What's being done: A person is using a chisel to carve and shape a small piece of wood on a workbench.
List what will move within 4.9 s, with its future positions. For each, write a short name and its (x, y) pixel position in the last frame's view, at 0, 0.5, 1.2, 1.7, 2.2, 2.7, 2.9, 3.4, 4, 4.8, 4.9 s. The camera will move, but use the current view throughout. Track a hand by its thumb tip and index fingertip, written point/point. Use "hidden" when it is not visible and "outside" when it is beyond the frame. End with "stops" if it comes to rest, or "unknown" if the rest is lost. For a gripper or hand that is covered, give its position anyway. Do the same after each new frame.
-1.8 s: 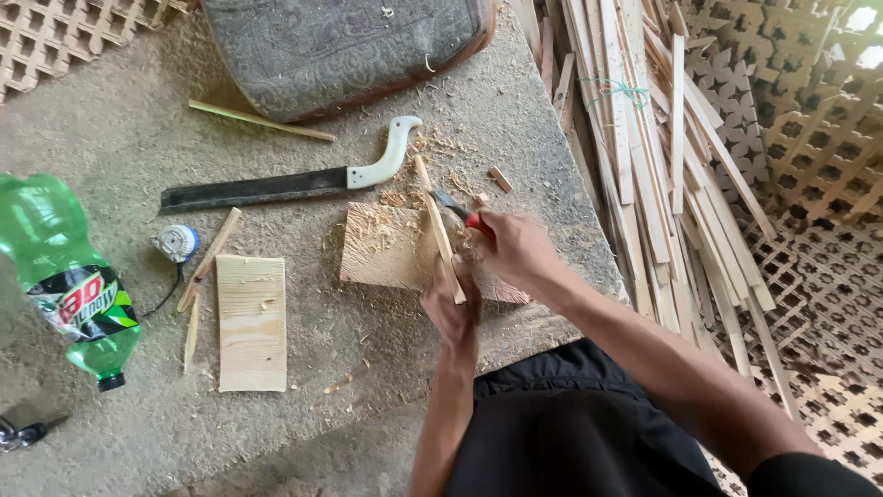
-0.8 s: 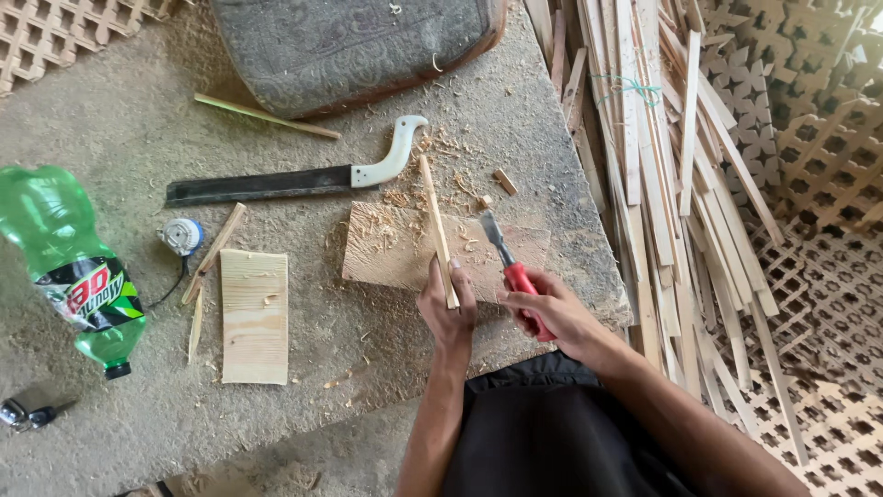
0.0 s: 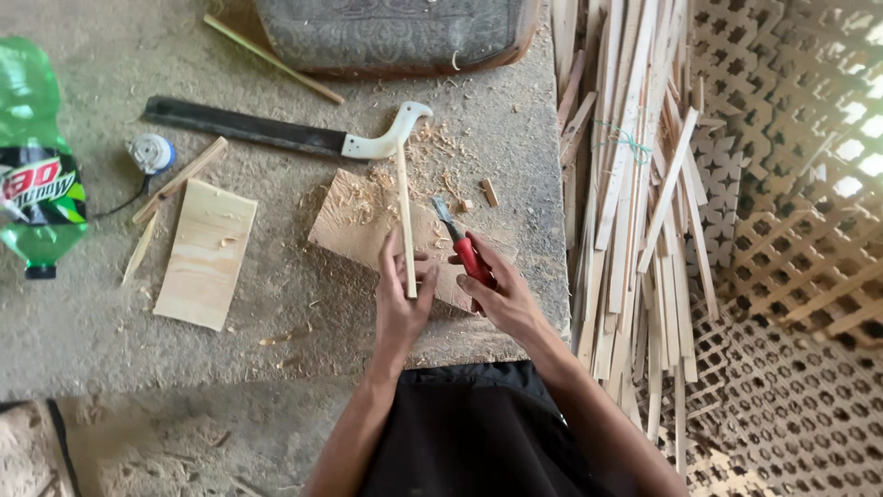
red-handled chisel: (462, 246) (465, 274) (458, 277) (448, 271) (454, 265) (450, 266) (447, 260) (458, 269) (467, 271) (461, 251) (464, 249)
thin tapered wooden stick: (406, 221) (430, 226) (435, 221) (433, 223) (436, 229) (434, 231) (434, 234) (436, 232) (440, 234) stops
left hand: (436, 267)/(393, 230) (430, 268)/(432, 261) (437, 253)/(450, 263) (438, 250)/(445, 271) (437, 245)/(460, 263) (433, 241)/(449, 276) (438, 237)/(456, 277) (440, 236)/(448, 274) (436, 239)/(441, 283) (441, 235)/(457, 270) (440, 236)/(456, 253)
right hand: (462, 279)/(473, 237) (467, 310)/(471, 264) (460, 302)/(458, 264) (449, 293)/(442, 256) (458, 295)/(452, 254) (452, 296)/(445, 255) (450, 285)/(445, 246) (467, 297)/(458, 256) (476, 300)/(464, 261) (468, 278)/(456, 239) (466, 273)/(459, 234)

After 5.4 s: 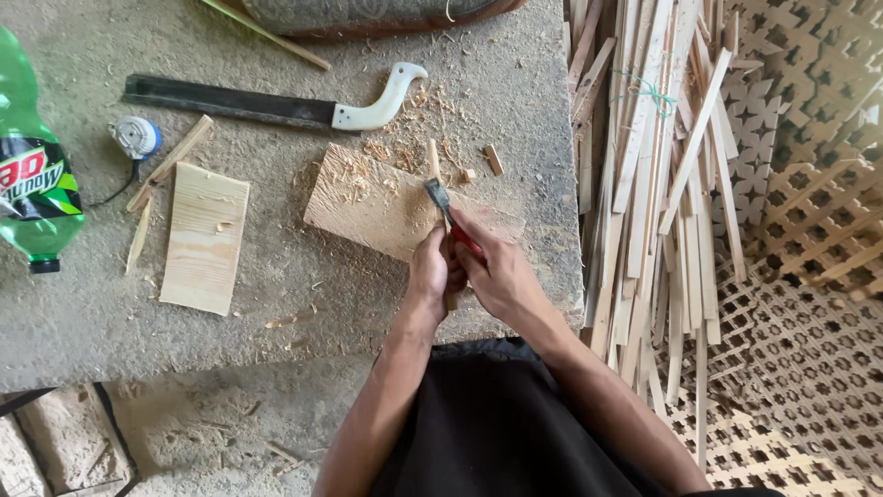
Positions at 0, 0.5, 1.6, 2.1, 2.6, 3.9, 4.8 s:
red-handled chisel: (454, 226) (463, 237) (473, 241) (471, 231) (477, 229) (480, 228) (489, 240)
thin tapered wooden stick: (443, 226) (442, 230) (451, 243) (455, 244) (466, 246) (467, 247) (464, 259)
left hand: (442, 219)/(453, 251) (440, 224)/(453, 238) (452, 211)/(448, 264) (458, 212)/(455, 263) (470, 213)/(463, 267) (471, 212)/(466, 266) (463, 226)/(472, 246)
right hand: (458, 253)/(449, 212) (465, 256)/(460, 216) (471, 268)/(461, 230) (477, 259)/(464, 229) (480, 260)/(470, 225) (487, 253)/(474, 226) (483, 260)/(472, 225)

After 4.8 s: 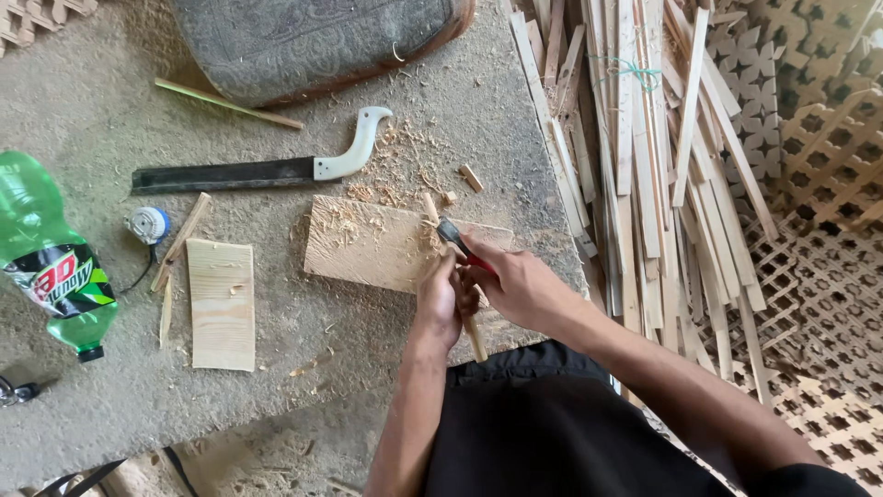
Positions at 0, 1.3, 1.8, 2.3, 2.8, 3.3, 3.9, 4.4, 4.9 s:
red-handled chisel: (470, 258) (460, 249) (473, 215) (524, 265) (462, 283) (442, 280) (428, 262) (433, 279) (427, 275)
thin tapered wooden stick: (455, 279) (451, 279) (477, 297) (434, 296) (428, 299) (428, 301) (436, 305) (426, 301) (420, 304)
left hand: (447, 248)/(461, 264) (442, 232)/(453, 281) (468, 250)/(476, 301) (434, 276)/(437, 273) (421, 277)/(440, 294) (412, 259)/(426, 304) (423, 252)/(456, 293) (409, 260)/(430, 297) (409, 248)/(433, 292)
right hand: (468, 279)/(453, 246) (470, 269)/(455, 239) (493, 233)/(466, 202) (521, 282)/(522, 239) (462, 305)/(460, 270) (446, 302)/(438, 267) (431, 284)/(423, 247) (443, 305)/(428, 264) (432, 295)/(423, 257)

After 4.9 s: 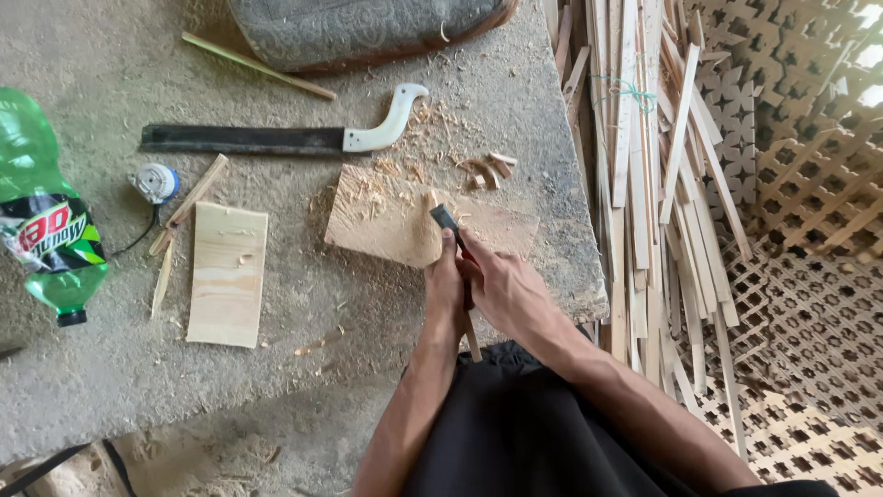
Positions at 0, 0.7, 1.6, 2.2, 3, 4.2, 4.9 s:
red-handled chisel: (464, 250) (467, 247) (473, 261) (461, 238) (463, 269) (449, 269) (451, 248)
left hand: (450, 221)/(470, 266) (445, 241)/(467, 288) (444, 237)/(453, 291) (444, 241)/(466, 292) (438, 245)/(458, 265) (426, 249)/(452, 273) (446, 256)/(475, 286)
right hand: (469, 269)/(459, 233) (477, 268)/(467, 236) (479, 280)/(464, 250) (461, 256)/(453, 226) (475, 290)/(457, 254) (461, 288)/(441, 253) (455, 259)/(438, 232)

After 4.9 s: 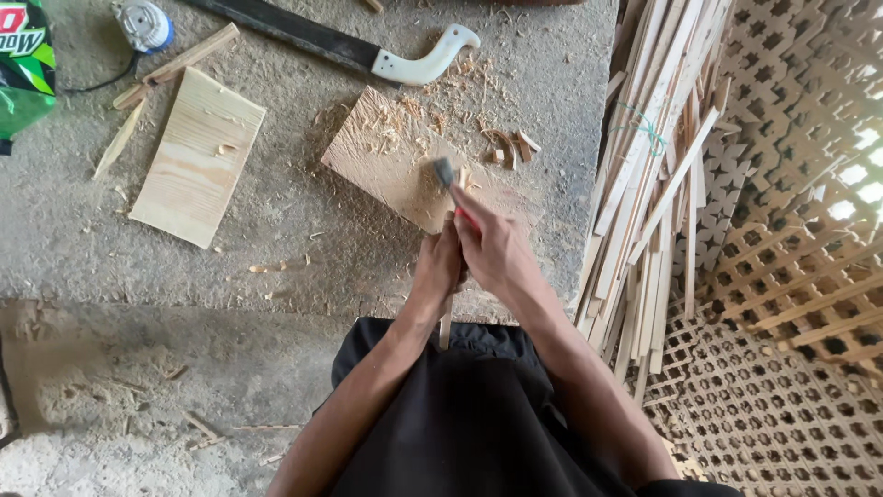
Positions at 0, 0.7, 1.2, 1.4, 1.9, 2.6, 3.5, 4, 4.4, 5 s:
red-handled chisel: (459, 210) (467, 233) (475, 206) (486, 227) (477, 219) (475, 221) (481, 230) (474, 225) (468, 215) (507, 241)
thin tapered wooden stick: (451, 260) (451, 255) (473, 249) (475, 253) (468, 254) (470, 254) (458, 252) (452, 249) (450, 253) (444, 248)
left hand: (449, 216)/(468, 257) (444, 209)/(462, 253) (457, 173)/(483, 229) (467, 192)/(472, 243) (460, 185)/(483, 236) (469, 177)/(480, 231) (445, 203)/(467, 240) (457, 205)/(463, 240) (453, 204)/(468, 246) (458, 211)/(449, 218)
right hand: (460, 221)/(451, 189) (469, 255)/(461, 215) (477, 224)/(465, 188) (492, 244)/(475, 208) (479, 237)/(469, 204) (474, 242)/(460, 205) (483, 253)/(471, 212) (477, 244)/(465, 209) (475, 240)/(461, 198) (507, 264)/(503, 226)

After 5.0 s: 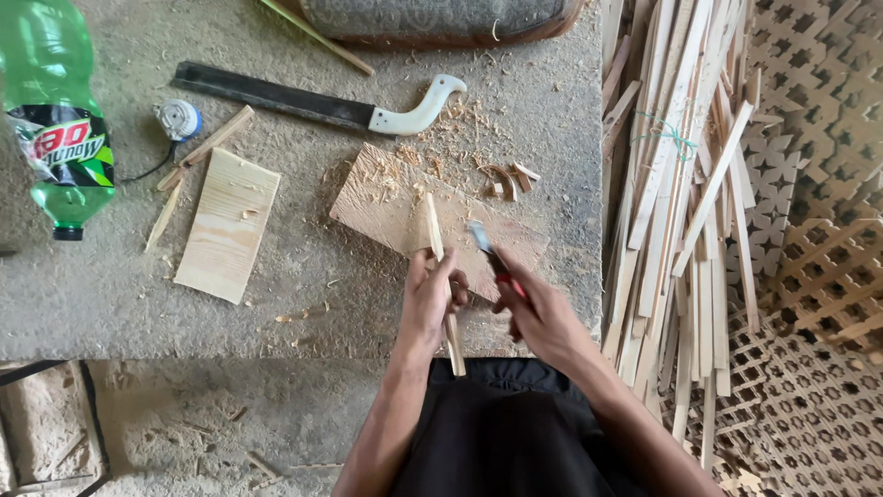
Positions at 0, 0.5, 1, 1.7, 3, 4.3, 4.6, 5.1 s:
red-handled chisel: (502, 272) (533, 313) (508, 321) (512, 319) (539, 272) (470, 207) (466, 203) (461, 176)
thin tapered wooden stick: (444, 283) (453, 302) (455, 303) (453, 301) (448, 219) (444, 205) stops
left hand: (451, 247)/(449, 254) (480, 309)/(462, 282) (482, 319)/(467, 288) (488, 313)/(465, 287) (453, 226)/(442, 182) (446, 198)/(431, 150) (445, 200)/(431, 164) (444, 198)/(438, 177)
right hand: (503, 295)/(498, 257) (520, 345)/(502, 310) (493, 360)/(495, 339) (501, 359)/(493, 331) (552, 306)/(495, 258) (466, 216)/(466, 191) (464, 205)/(463, 187) (451, 183)/(450, 161)

